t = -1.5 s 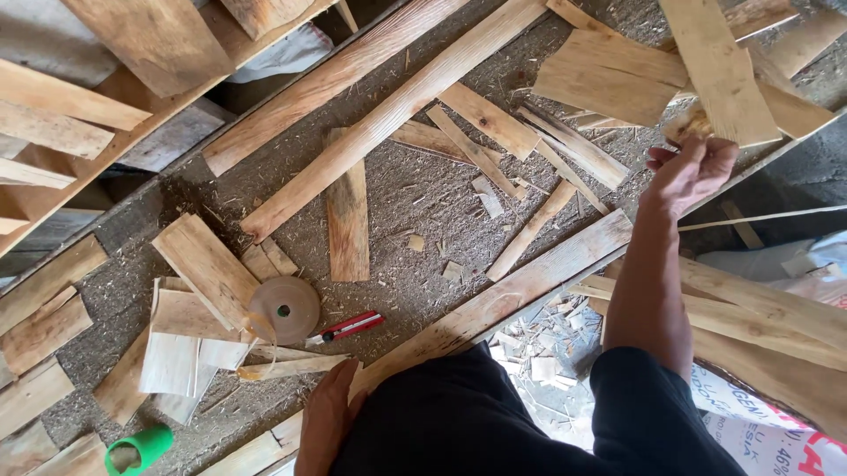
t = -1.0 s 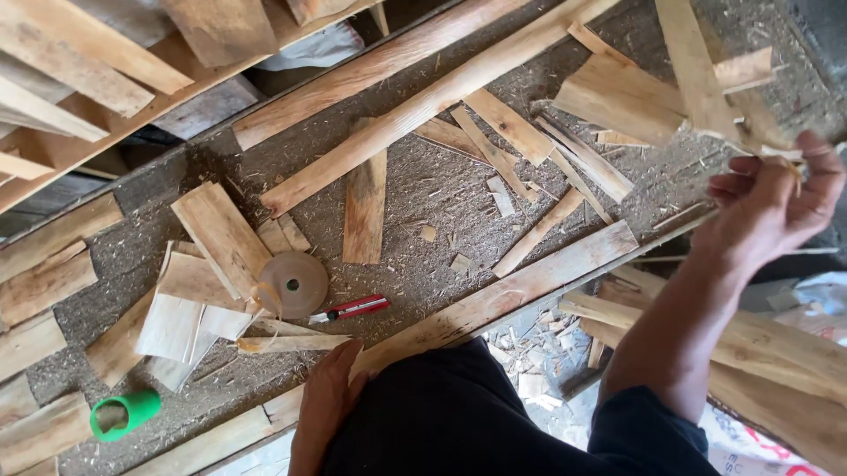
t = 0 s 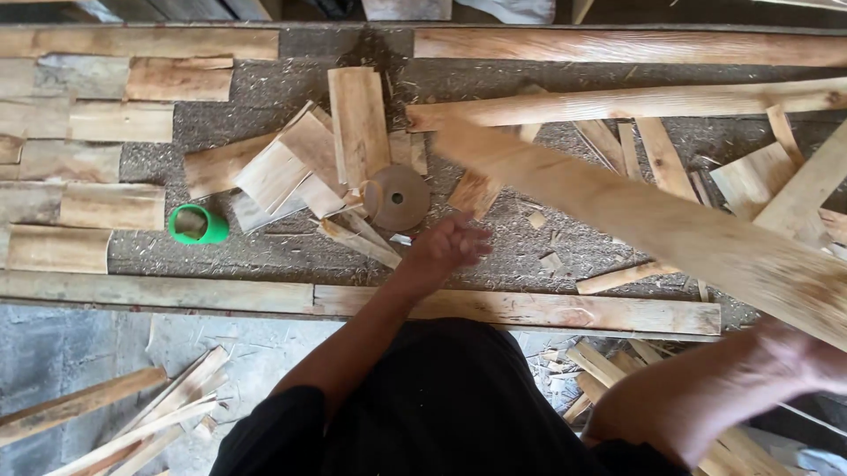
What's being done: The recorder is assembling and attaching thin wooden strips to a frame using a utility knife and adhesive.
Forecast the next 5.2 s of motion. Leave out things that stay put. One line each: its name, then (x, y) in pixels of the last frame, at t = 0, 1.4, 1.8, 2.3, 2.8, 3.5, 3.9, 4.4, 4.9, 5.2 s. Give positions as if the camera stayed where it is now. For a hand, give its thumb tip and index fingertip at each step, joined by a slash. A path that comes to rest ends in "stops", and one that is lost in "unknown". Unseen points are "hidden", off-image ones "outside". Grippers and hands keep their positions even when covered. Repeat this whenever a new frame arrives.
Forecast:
long pale wood veneer strip: (648, 222) (338, 171) (98, 137) (25, 181) (43, 212) (163, 147) (235, 113) (280, 69) (291, 63) (295, 63)
red utility knife: (439, 253) (439, 253) (422, 244) (443, 253) (454, 242) (343, 131) (383, 110) (425, 43) stops
left hand: (465, 240)/(473, 216) (257, 174)/(251, 160) (43, 130)/(26, 113) (0, 154)/outside (134, 166)/(100, 132) (224, 152)/(219, 113) (216, 135)/(205, 90) (241, 87)/(231, 53) (253, 79)/(249, 47) (255, 81)/(252, 50)
right hand: outside (487, 205)/(478, 202) (424, 246)/(424, 229) (450, 254)/(445, 245) (442, 238)/(436, 237) (307, 127)/(320, 120) (353, 99)/(365, 94) (404, 51)/(409, 49) (400, 50)/(406, 51) (404, 52)/(413, 50)

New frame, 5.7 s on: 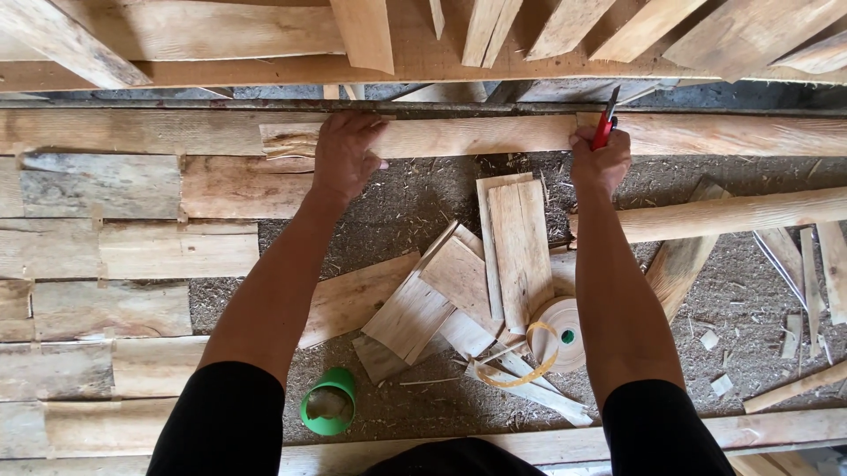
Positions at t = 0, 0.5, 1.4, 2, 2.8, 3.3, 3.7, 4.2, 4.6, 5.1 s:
red utility knife: (605, 126) (609, 124) (611, 126) (614, 126) (615, 124) (617, 128) (582, 154) (403, 164) (397, 156) (399, 152)
right hand: (574, 138)/(588, 131) (579, 137)/(600, 128) (581, 141)/(603, 129) (582, 140)/(599, 132) (584, 137)/(599, 132) (584, 136)/(595, 129) (595, 127)/(573, 132) (404, 183)/(411, 150) (397, 175)/(409, 145) (406, 171)/(416, 144)

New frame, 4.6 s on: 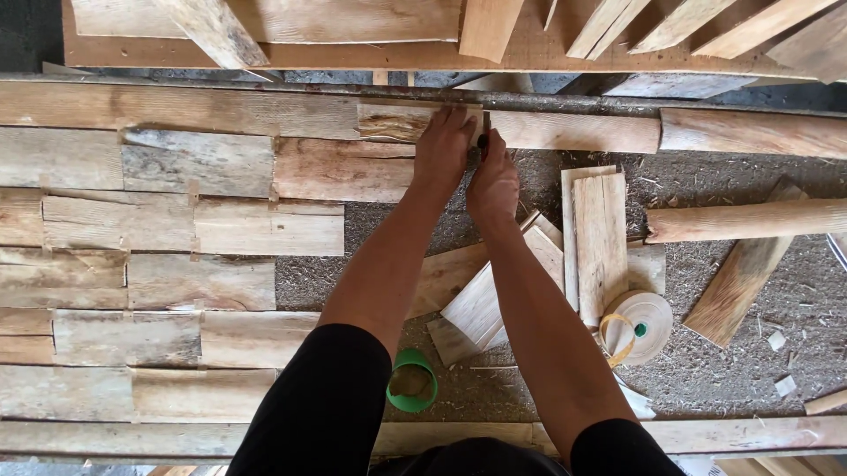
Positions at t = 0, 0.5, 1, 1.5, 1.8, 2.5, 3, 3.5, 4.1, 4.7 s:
red utility knife: (484, 141) (483, 138) (482, 134) (480, 136) (478, 143) (477, 151) (476, 162) (479, 171) (485, 132) (483, 128)
right hand: (483, 160)/(498, 131) (489, 157)/(502, 130) (490, 156)/(495, 127) (488, 155)/(491, 127) (489, 159)/(488, 137) (490, 171)/(489, 148) (486, 178)/(487, 153) (487, 193)/(486, 167) (488, 148)/(494, 123) (490, 143)/(494, 123)

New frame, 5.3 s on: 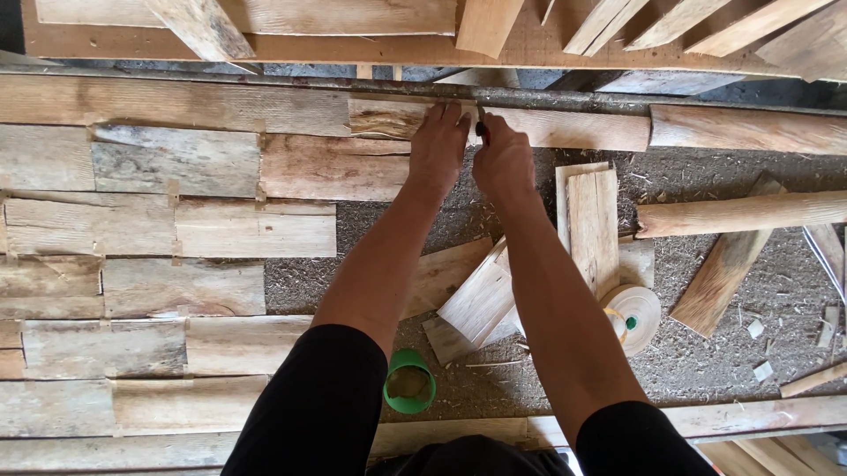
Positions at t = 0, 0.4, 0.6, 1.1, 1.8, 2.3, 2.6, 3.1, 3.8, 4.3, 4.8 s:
long pale wood veneer strip: (536, 128) (539, 127) (534, 127) (518, 123) (512, 118) (509, 121) (506, 144) (613, 314) (776, 364) (743, 375) (738, 366)
red utility knife: (482, 130) (481, 133) (483, 142) (478, 155) (484, 211) (519, 353) (518, 349) (529, 363) stops
short frayed veneer offcut: hidden hidden hidden hidden hidden hidden hidden hidden (465, 369) (601, 376) (611, 386)
left hand: (458, 137)/(465, 117) (464, 128)/(464, 116) (463, 129)/(465, 114) (456, 130)/(462, 110) (461, 117)/(460, 112) (456, 122)/(464, 99) (454, 178)/(452, 132) (548, 350)/(523, 309) (587, 361)/(576, 339) (619, 362)/(605, 316) (617, 362)/(607, 318)
right hand: (486, 148)/(485, 123) (485, 148)/(481, 127) (486, 156)/(484, 133) (484, 170)/(479, 150) (483, 226)/(487, 207) (525, 365)/(531, 357) (522, 362)/(533, 354) (619, 314)/(593, 282) (693, 355)/(674, 326) (696, 353)/(671, 318) (700, 347)/(671, 310)

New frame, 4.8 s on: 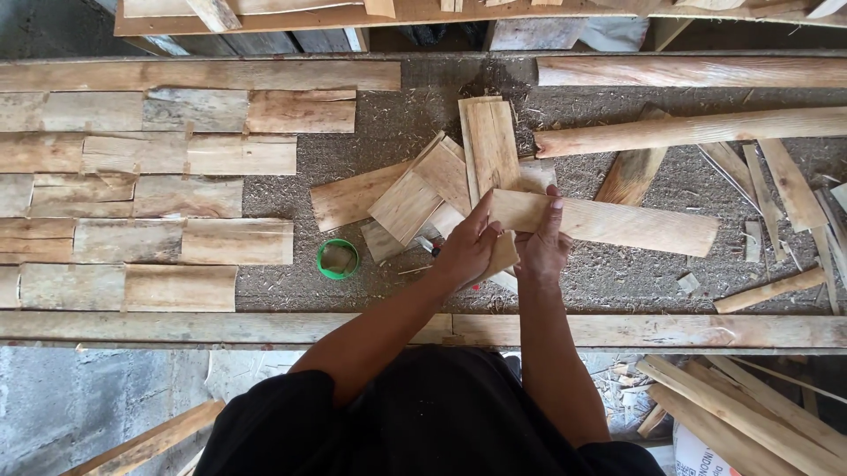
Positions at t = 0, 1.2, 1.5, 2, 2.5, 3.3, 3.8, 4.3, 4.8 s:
long pale wood veneer strip: (602, 222) (495, 140) (487, 157) (492, 172) (487, 170) (479, 76) stops
short frayed veneer offcut: (500, 254) (444, 234) (532, 233) (694, 258) stops
left hand: (495, 223)/(489, 191) (426, 199)/(432, 203) (422, 205)/(428, 207) (408, 193)/(419, 190) (408, 179)/(416, 187) (416, 128)/(401, 101) (411, 116)/(406, 87) (404, 121)/(407, 86) (402, 120)/(407, 84)
right hand: (563, 205)/(550, 189) (442, 274)/(440, 263) (530, 250)/(525, 244) (671, 240)/(693, 233) (480, 186)/(479, 163) (472, 83)/(464, 71) (474, 90)/(465, 76) (534, 95)/(539, 77) (542, 89)/(540, 84)

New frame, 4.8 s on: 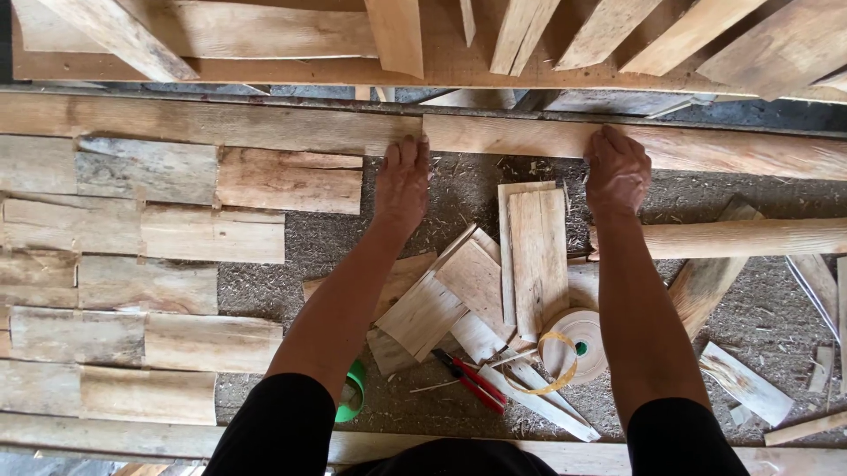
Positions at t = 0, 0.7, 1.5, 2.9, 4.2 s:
left hand: (410, 180)/(419, 134) (404, 177)/(425, 140) (421, 157)/(437, 124) (424, 155)/(425, 124) (430, 163)/(441, 122)
right hand: (593, 149)/(592, 142) (595, 149)/(590, 141) (598, 154)/(597, 131) (602, 148)/(598, 122) (601, 161)/(596, 120)

